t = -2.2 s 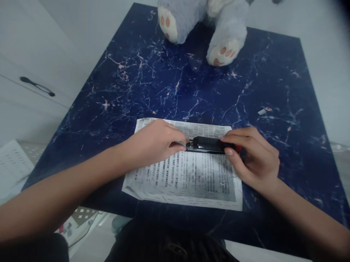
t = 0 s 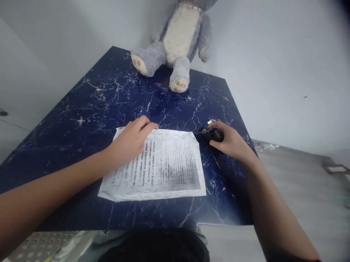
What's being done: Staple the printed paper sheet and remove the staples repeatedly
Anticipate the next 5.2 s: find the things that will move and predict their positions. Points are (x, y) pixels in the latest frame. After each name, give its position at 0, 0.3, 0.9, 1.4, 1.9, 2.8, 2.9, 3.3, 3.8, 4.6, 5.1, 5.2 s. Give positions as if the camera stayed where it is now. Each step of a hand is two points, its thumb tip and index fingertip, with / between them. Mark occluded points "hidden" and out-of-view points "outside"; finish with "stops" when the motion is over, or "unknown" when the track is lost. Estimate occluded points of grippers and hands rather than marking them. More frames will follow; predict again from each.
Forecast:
black stapler with orange button: (211, 135) (211, 142) (212, 145) (210, 147) (205, 148) hidden hidden hidden (204, 148) (197, 149) (204, 149) (205, 149)
left hand: (142, 135)/(158, 130) (141, 132)/(157, 129) (140, 131)/(154, 131) (141, 129)/(152, 131) (144, 133)/(155, 130) (144, 133)/(155, 129) (143, 132)/(153, 129) (141, 129)/(151, 132) (146, 134)/(157, 135) (150, 137)/(162, 138) (149, 137)/(161, 138) (148, 137)/(160, 138)
right hand: (212, 142)/(208, 130) (207, 146)/(204, 143) (206, 149)/(206, 145) (205, 150)/(202, 144) (198, 152)/(196, 143) (198, 149)/(184, 145) (197, 149)/(184, 143) (195, 149)/(182, 141) (196, 151)/(193, 140) (179, 158)/(189, 148) (172, 161)/(186, 150) (177, 161)/(187, 150)

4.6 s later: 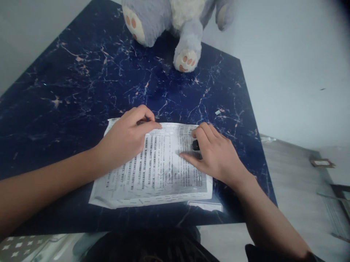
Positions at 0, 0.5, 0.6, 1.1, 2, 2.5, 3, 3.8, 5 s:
black stapler with orange button: (203, 146) (211, 146) (213, 146) (239, 121) (237, 137) (147, 106) (164, 124) (168, 145) (179, 140)
printed paper sheet: (154, 163) (153, 164) (153, 164) (165, 172) (236, 156) (159, 122) (163, 149) (156, 161) (156, 161)
left hand: (147, 128)/(162, 130) (145, 129)/(160, 130) (144, 128)/(158, 129) (155, 141)/(166, 136) (137, 119)/(150, 121) (119, 103)/(137, 106) (122, 119)/(141, 118) (145, 120)/(153, 116) (145, 107)/(162, 121)
right hand: (181, 154)/(193, 143) (173, 157)/(189, 144) (178, 158)/(190, 144) (235, 127)/(244, 129) (241, 140)/(239, 133) (156, 105)/(151, 99) (168, 132)/(172, 127) (172, 154)/(172, 146) (192, 149)/(183, 142)

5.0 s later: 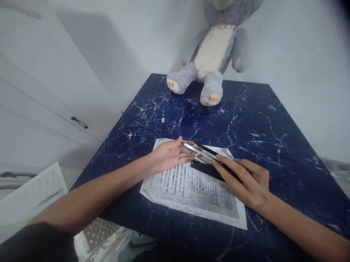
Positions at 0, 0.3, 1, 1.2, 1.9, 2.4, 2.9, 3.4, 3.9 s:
black stapler with orange button: (212, 162) (219, 160) (209, 168) stops
small silver staple strip: (163, 120) (163, 120) (163, 120) (163, 120) hidden hidden (177, 134) (170, 145) (186, 152)
small silver staple strip: hidden (171, 131) hidden hidden hidden (254, 133) stops
left hand: (185, 137)/(196, 146) (170, 128)/(173, 125) (208, 206)/(217, 208) (193, 169)/(199, 160) (160, 124)/(165, 123) (177, 133)/(181, 134) (182, 136)/(183, 131) (184, 140)/(190, 140) (191, 159)/(191, 152)
right hand: (226, 172)/(216, 163) (218, 166)/(216, 159) (220, 206)/(204, 209) (235, 173)/(231, 168) (253, 133)/(255, 132) (232, 158)/(234, 146) (210, 172)/(211, 162) (210, 172)/(209, 163) (210, 171)/(209, 164)

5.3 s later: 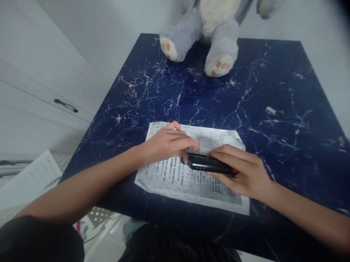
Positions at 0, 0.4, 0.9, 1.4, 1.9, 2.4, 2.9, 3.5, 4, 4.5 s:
black stapler with orange button: (211, 164) (204, 159) (262, 143) (245, 174) (311, 123) (211, 110) (208, 140) (288, 157) (266, 158) (260, 160)
printed paper sheet: (192, 166) (192, 166) (192, 166) (219, 169) (291, 143) (207, 131) (191, 147) (184, 157) stops
left hand: (194, 151)/(195, 153) (188, 141)/(192, 136) (181, 130)/(183, 129) (171, 118)/(177, 117) (170, 118)/(175, 118) (159, 112)/(170, 113) (175, 126)/(182, 120) (177, 129)/(189, 123) (175, 126)/(187, 122) (215, 189)/(226, 174)
right hand: (211, 170)/(207, 159) (206, 167)/(202, 154) (261, 153)/(268, 140) (261, 189)/(248, 175) (314, 125)/(301, 127) (209, 111)/(208, 115) (208, 145)/(210, 138) (281, 163)/(289, 161) (256, 163)/(258, 157) (248, 168)/(245, 146)

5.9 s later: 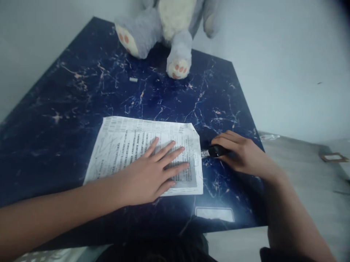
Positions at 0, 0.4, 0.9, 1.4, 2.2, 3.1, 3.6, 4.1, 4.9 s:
black stapler with orange button: (216, 151) (189, 144) (157, 151) (156, 147) (169, 138) (172, 146) (172, 146) (172, 146) (169, 142)
small silver staple strip: hidden hidden hidden hidden hidden (200, 110) (214, 110) (215, 110) (217, 111)
small silver staple strip: (133, 79) (133, 79) (133, 79) (133, 79) (133, 79) (133, 79) (133, 87) (132, 99) (142, 132)
left hand: (176, 184)/(192, 167) (137, 124)/(149, 128) (129, 114)/(142, 126) (117, 108)/(136, 121) (95, 96)/(99, 87) (121, 116)/(133, 111) (129, 80)/(132, 82) (127, 100)/(135, 94) (149, 140)/(151, 133)
right hand: (215, 153)/(210, 146) (190, 149)/(192, 140) (176, 160)/(162, 152) (162, 156)/(155, 141) (169, 146)/(173, 143) (209, 115)/(202, 114) (221, 108)/(220, 109) (213, 117)/(205, 120) (170, 145)/(167, 134)

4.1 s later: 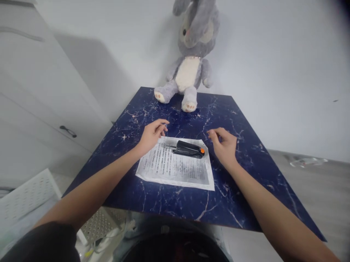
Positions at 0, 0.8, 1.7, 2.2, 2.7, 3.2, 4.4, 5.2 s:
black stapler with orange button: (189, 150) (187, 148) (187, 147) (188, 149) (183, 155) (211, 171) (178, 133) (194, 155)
printed paper sheet: (177, 162) (177, 162) (177, 162) (177, 162) (177, 162) (202, 175) (174, 144) (178, 161)
small silver staple strip: (165, 125) (169, 143) (172, 146) hidden hidden hidden hidden hidden
left hand: (164, 125)/(168, 122) (175, 147)/(176, 143) (175, 149)/(175, 147) (168, 151)/(174, 147) (176, 163)/(177, 147) (167, 136)/(166, 135) (165, 132)/(164, 135) (168, 141)/(169, 142)
right hand: (212, 131)/(208, 134) (187, 149)/(185, 142) (188, 149)/(185, 143) (187, 151)/(187, 145) (180, 161)/(181, 154) (219, 175)/(210, 169) (178, 132)/(177, 134) (199, 159)/(199, 156)

